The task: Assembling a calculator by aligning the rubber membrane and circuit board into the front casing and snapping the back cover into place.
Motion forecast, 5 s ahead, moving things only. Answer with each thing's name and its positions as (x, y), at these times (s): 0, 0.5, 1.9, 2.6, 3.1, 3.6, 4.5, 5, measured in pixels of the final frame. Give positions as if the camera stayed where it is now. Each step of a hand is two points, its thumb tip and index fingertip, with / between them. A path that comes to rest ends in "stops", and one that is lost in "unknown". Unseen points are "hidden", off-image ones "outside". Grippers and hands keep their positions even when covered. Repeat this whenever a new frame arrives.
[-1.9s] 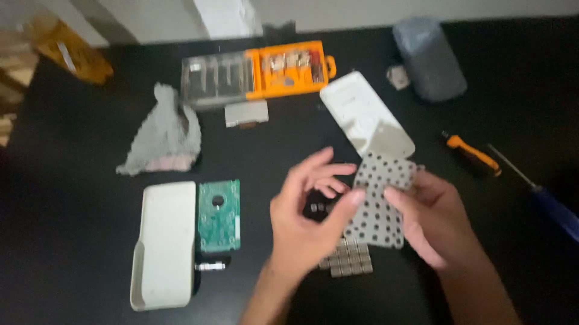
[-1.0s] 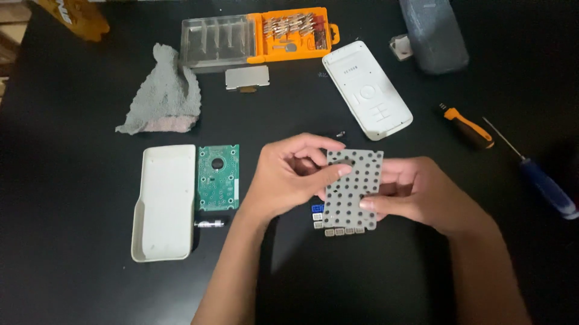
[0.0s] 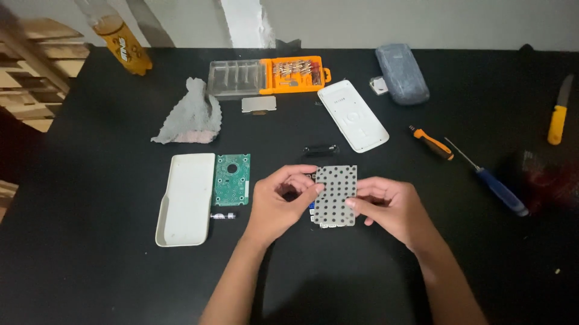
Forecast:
left hand: (320, 189)/(318, 169) (317, 195)/(319, 177) (315, 193)/(316, 170) (312, 220)/(321, 176) (310, 220)/(317, 165) (310, 224)/(323, 172) (314, 202)/(318, 197) (315, 204)/(317, 203)
right hand: (351, 206)/(348, 189) (351, 210)/(350, 193) (347, 208)/(347, 193) (346, 212)/(345, 194) (345, 215)/(344, 196) (348, 217)/(345, 189) (343, 206)/(340, 202) (341, 206)/(339, 205)

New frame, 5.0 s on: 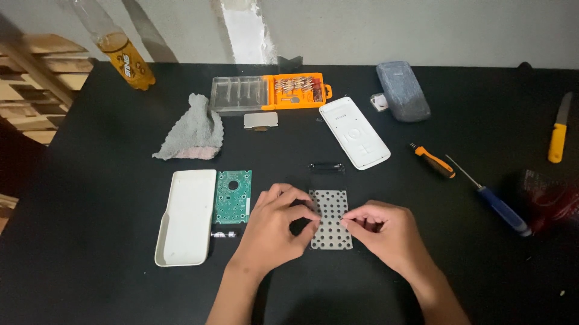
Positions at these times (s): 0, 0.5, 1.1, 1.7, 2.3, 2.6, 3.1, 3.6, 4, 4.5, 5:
gray dotted rubber keypad membrane: (331, 219) (330, 219) (342, 221) (347, 221) (347, 221) (349, 220) (349, 221) (335, 218) stops
left hand: (317, 223)/(319, 222) (327, 230)/(328, 199) (376, 255)/(346, 199) (377, 251)/(343, 196) (377, 250)/(345, 195) (376, 249)/(348, 197) (375, 250)/(347, 198) (338, 210)/(312, 171) (321, 203)/(317, 182) (320, 203)/(317, 182) (311, 200)/(317, 183)
right hand: (344, 225)/(341, 224) (345, 225)/(343, 221) (373, 193)/(372, 192) (367, 196)/(366, 194) (366, 195)/(365, 193) (367, 193)/(365, 192) (367, 193)/(365, 192) (368, 193)/(368, 190) (349, 214)/(348, 189) (347, 212)/(346, 190) (352, 207)/(348, 195)

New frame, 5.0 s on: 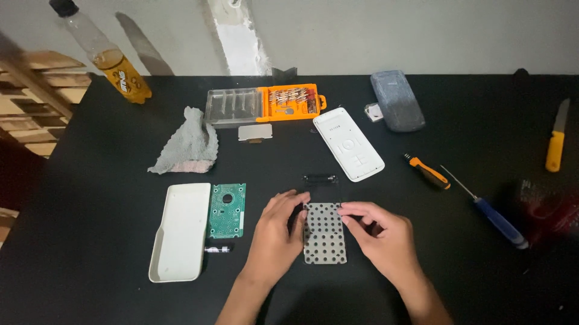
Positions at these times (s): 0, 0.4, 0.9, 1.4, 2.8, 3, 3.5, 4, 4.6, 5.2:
green circuit board: (227, 210) (227, 210) (227, 210) (227, 210) (227, 210) (227, 210) (227, 210) (259, 242) (256, 256) (348, 236)
left hand: (303, 213)/(309, 196) (303, 213)/(308, 197) (306, 211)/(308, 196) (307, 213)/(311, 201) (301, 205)/(306, 198) (297, 203)/(302, 195) (255, 208)/(241, 192) (262, 250)/(272, 190) (267, 228)/(266, 198) (316, 186)/(330, 184)
right hand: (344, 220)/(340, 208) (343, 221)/(339, 208) (343, 220)/(336, 210) (338, 227)/(333, 209) (461, 205)/(480, 189) (452, 204)/(467, 188) (445, 221)/(449, 208) (432, 253)/(435, 244) (428, 252)/(433, 248) (369, 209)/(359, 188)

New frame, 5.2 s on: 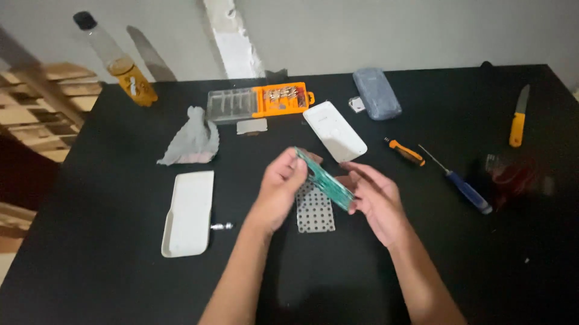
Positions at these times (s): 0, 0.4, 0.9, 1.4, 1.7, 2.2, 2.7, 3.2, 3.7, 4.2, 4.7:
green circuit board: (326, 181) (321, 180) (307, 179) (303, 180) (303, 183) (303, 183) (301, 185) (301, 186) (299, 185) stops
left hand: (304, 158)/(316, 157) (310, 167)/(324, 168) (314, 196)/(309, 173) (307, 192)/(305, 172) (306, 193)/(306, 173) (307, 223)/(311, 180) (306, 225)/(308, 183) (307, 230)/(305, 182) (305, 211)/(297, 178) stops
right hand: (351, 179)/(343, 163) (338, 199)/(333, 168) (324, 203)/(328, 172) (323, 204)/(325, 175) (323, 206)/(324, 180) (324, 204)/(326, 179) (324, 204)/(322, 180) (323, 206)/(321, 180) (322, 206)/(321, 180) (319, 208)/(320, 183) (318, 208)/(319, 183)

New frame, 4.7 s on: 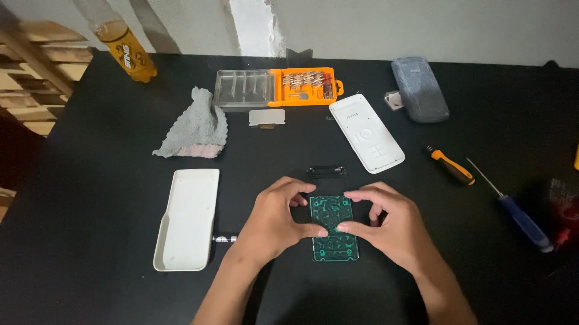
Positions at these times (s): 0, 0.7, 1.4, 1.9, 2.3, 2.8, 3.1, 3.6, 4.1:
white LCD panel with ribbon cable: (267, 116) (267, 116) (267, 116) (267, 116) (267, 116) (267, 116) (270, 117) (279, 128) (333, 173)
left hand: (326, 235)/(316, 189) (325, 235)/(314, 196) (318, 234)/(321, 216) (322, 247)/(320, 219) (325, 247)/(321, 216) (269, 128)/(256, 104) (277, 133)/(269, 106) (269, 130)/(277, 125) (328, 176)/(332, 167)
right hand: (341, 229)/(345, 198) (340, 226)/(344, 196) (341, 226)/(347, 201) (339, 214)/(342, 197) stops

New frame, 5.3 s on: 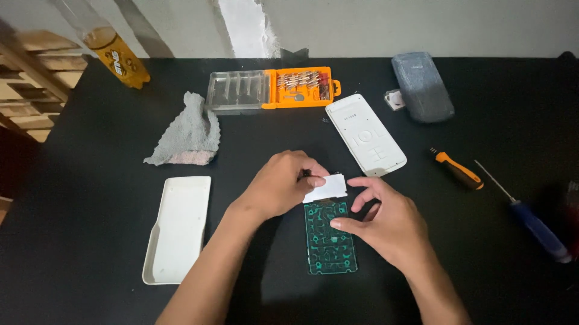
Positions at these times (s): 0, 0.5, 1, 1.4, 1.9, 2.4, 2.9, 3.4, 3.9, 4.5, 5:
white LCD panel with ribbon cable: (326, 188) (327, 190) (325, 191) (327, 191) (325, 191) (323, 190) (322, 185) (310, 185) (309, 181) (312, 186) (313, 189)
left hand: (320, 181)/(328, 179) (321, 179)/(327, 180) (317, 178)/(324, 179) (317, 180)/(323, 182) (316, 179)/(324, 180) (315, 177)/(323, 179) (315, 173)/(319, 174) (302, 176)/(309, 179) (305, 172)/(310, 174) (311, 177)/(316, 177) (316, 179)/(318, 178)
right hand: (335, 223)/(349, 186) (336, 224)/(353, 188) (336, 224)/(350, 191) (336, 225)/(349, 190) (338, 224)/(349, 191) (336, 224)/(348, 191) (335, 223)/(346, 195) (322, 239)/(326, 205) stops

